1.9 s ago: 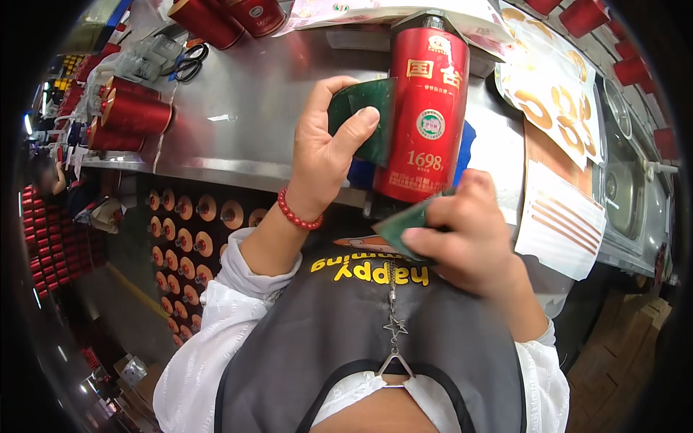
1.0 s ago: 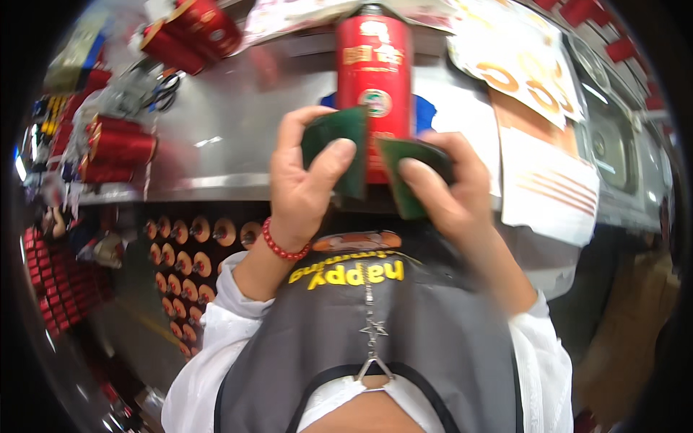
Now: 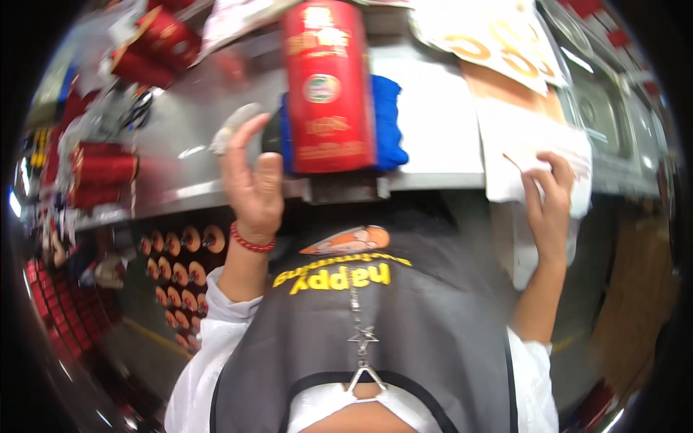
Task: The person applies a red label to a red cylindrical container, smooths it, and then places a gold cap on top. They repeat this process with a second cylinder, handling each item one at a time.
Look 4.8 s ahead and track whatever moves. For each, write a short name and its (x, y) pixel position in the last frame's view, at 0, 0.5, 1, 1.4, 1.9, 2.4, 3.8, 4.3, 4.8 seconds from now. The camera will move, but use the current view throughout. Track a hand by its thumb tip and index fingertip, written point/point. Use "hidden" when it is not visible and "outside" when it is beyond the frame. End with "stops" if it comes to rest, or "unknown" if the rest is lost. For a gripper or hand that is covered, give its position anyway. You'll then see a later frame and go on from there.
thin gold decal strip: (514, 163) (349, 169) (348, 161) (341, 161) (342, 162) (342, 162) (345, 161) stops
left hand: (272, 154)/(261, 118) (320, 175)/(309, 173) (316, 161)/(306, 163) (312, 166)/(307, 170) (313, 167)/(308, 170) (313, 166)/(306, 169) (309, 164)/(308, 170) (312, 164)/(311, 165) (313, 165)/(310, 163)
right hand: (529, 180)/(531, 178) (377, 170)/(386, 161) (371, 158)/(386, 156) (363, 159)/(381, 156) (362, 159)/(384, 156) (361, 161)/(389, 159) (366, 161)/(392, 159) stops

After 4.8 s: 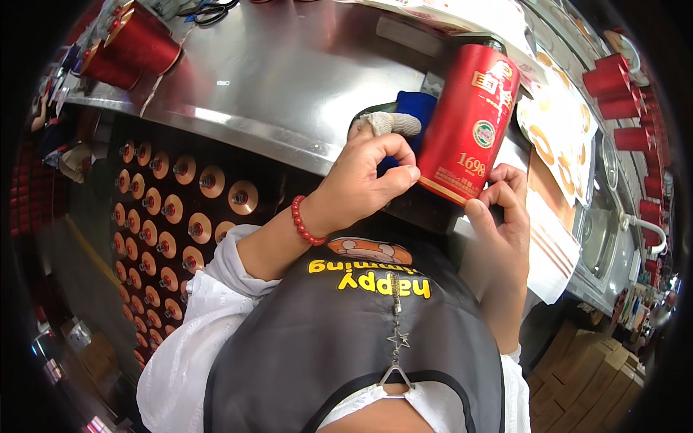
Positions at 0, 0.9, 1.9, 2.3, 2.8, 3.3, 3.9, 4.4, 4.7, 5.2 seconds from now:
thin gold decal strip: (443, 191) (450, 191) (464, 205) (467, 206) (471, 207) (464, 204) (472, 207) (464, 203) stops
left hand: (414, 177)/(405, 172) (401, 209)/(417, 169) (420, 205)/(446, 205) (444, 198)/(470, 188) (423, 215)/(442, 226) (416, 201)/(434, 215) (426, 202)/(442, 214) (414, 201)/(429, 212) (416, 203)/(433, 217) (417, 200)/(436, 213)
right hand: (464, 203)/(480, 211) (469, 204)/(488, 214) (483, 219)/(490, 225) (487, 218)/(492, 223) (487, 220)/(493, 224) (486, 216)/(489, 222) (485, 217)/(487, 223) (478, 212)/(480, 218) (477, 214)/(480, 218) (471, 209)/(474, 211)

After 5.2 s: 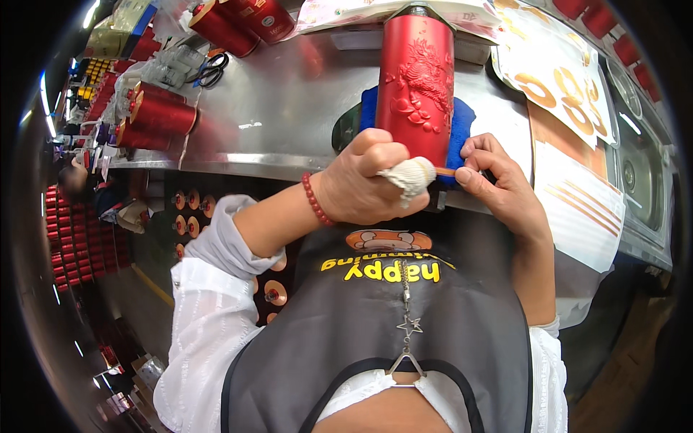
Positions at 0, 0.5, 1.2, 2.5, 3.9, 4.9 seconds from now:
thin gold decal strip: (445, 171) (441, 171) (422, 170) (421, 170) (428, 170) (412, 167)
left hand: (402, 183)/(417, 190) (403, 186)/(417, 192) (410, 174)/(416, 157) (410, 164)/(390, 113) (398, 160)/(384, 109) (372, 185)/(383, 164)
right hand: (457, 177)/(468, 180) (450, 176)/(464, 178) (449, 183)/(462, 176) (444, 199)/(427, 174) (445, 197)/(450, 154) (430, 174)/(443, 126)

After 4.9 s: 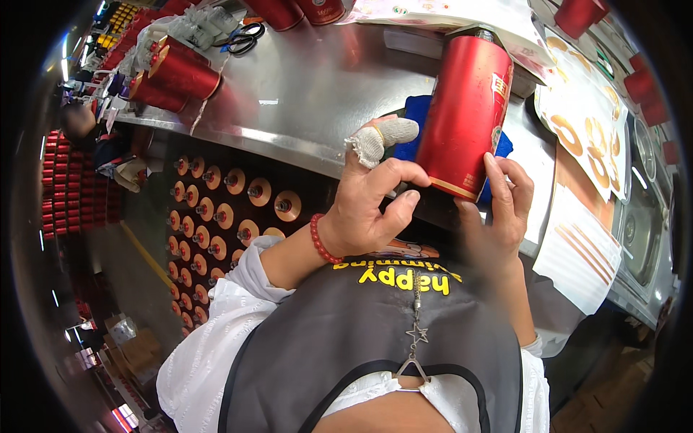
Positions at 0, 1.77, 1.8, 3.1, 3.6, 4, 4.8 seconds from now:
left hand: (407, 197)/(423, 180) (419, 184)/(421, 173) (419, 184)/(422, 172) (426, 183)/(418, 169) (423, 178)/(416, 180) (426, 186)/(417, 172) (425, 180)/(416, 175)

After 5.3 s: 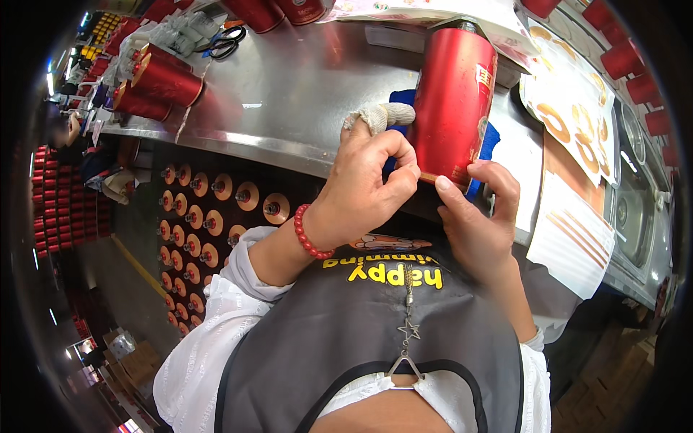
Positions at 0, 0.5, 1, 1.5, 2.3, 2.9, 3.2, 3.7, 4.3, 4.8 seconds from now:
green plastic scraper: hidden hidden hidden hidden hidden hidden hidden (469, 223) (471, 221) (490, 208)
thin gold decal strip: (429, 178) (432, 178) (422, 175) (430, 178) (435, 180) (440, 182) (432, 179) (434, 180) (443, 181) (446, 184)
left hand: (412, 174)/(404, 170) (414, 173)/(407, 168) (421, 176)/(416, 116) (418, 190)/(419, 121) (420, 175)/(412, 142) (428, 174)/(411, 106) (437, 198)/(423, 107) (422, 168)/(422, 109) (436, 166)/(420, 102) (436, 177)/(419, 95)
right hand: (447, 207)/(439, 182) (448, 208)/(441, 180) (451, 209)/(440, 184) (460, 208)/(455, 179) unknown

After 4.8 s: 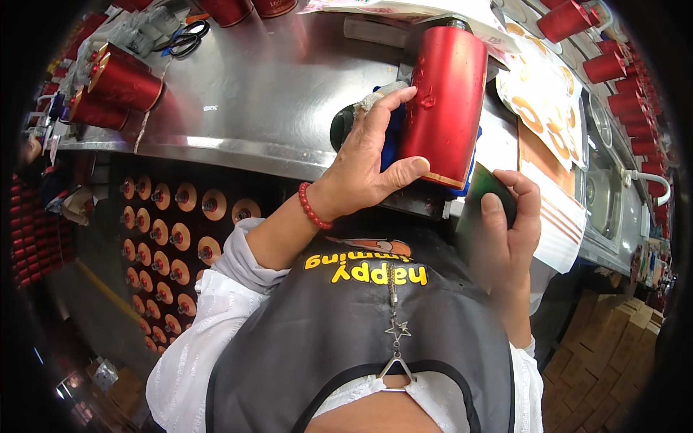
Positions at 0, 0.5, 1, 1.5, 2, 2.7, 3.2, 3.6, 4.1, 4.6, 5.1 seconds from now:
green plastic scraper: (483, 201) hidden hidden hidden hidden hidden hidden (492, 190) (459, 190) (461, 195) (457, 197)
thin gold decal strip: (442, 181) (432, 178) (438, 180) (431, 179) (432, 180) (429, 180) (447, 183) (437, 180) (423, 176) (429, 180) (416, 177)
left hand: (432, 174)/(410, 91) (416, 154)/(402, 89) (433, 172)/(410, 82) (413, 173)/(394, 122) (403, 192)/(413, 173) (394, 191)/(412, 179) (411, 208)/(428, 186) (425, 195)/(453, 199) (425, 172)/(430, 104) (433, 180)/(451, 126) (415, 183)/(401, 113)
right hand: (487, 195)/(495, 175) (469, 202)/(454, 168) (462, 197)/(449, 168) (464, 198)/(451, 167) (463, 197)/(450, 168) (463, 197)/(451, 168) (469, 194)/(470, 155) (487, 187)/(491, 166) (464, 167)/(463, 166) (462, 174)/(463, 174) (459, 178)/(460, 175)

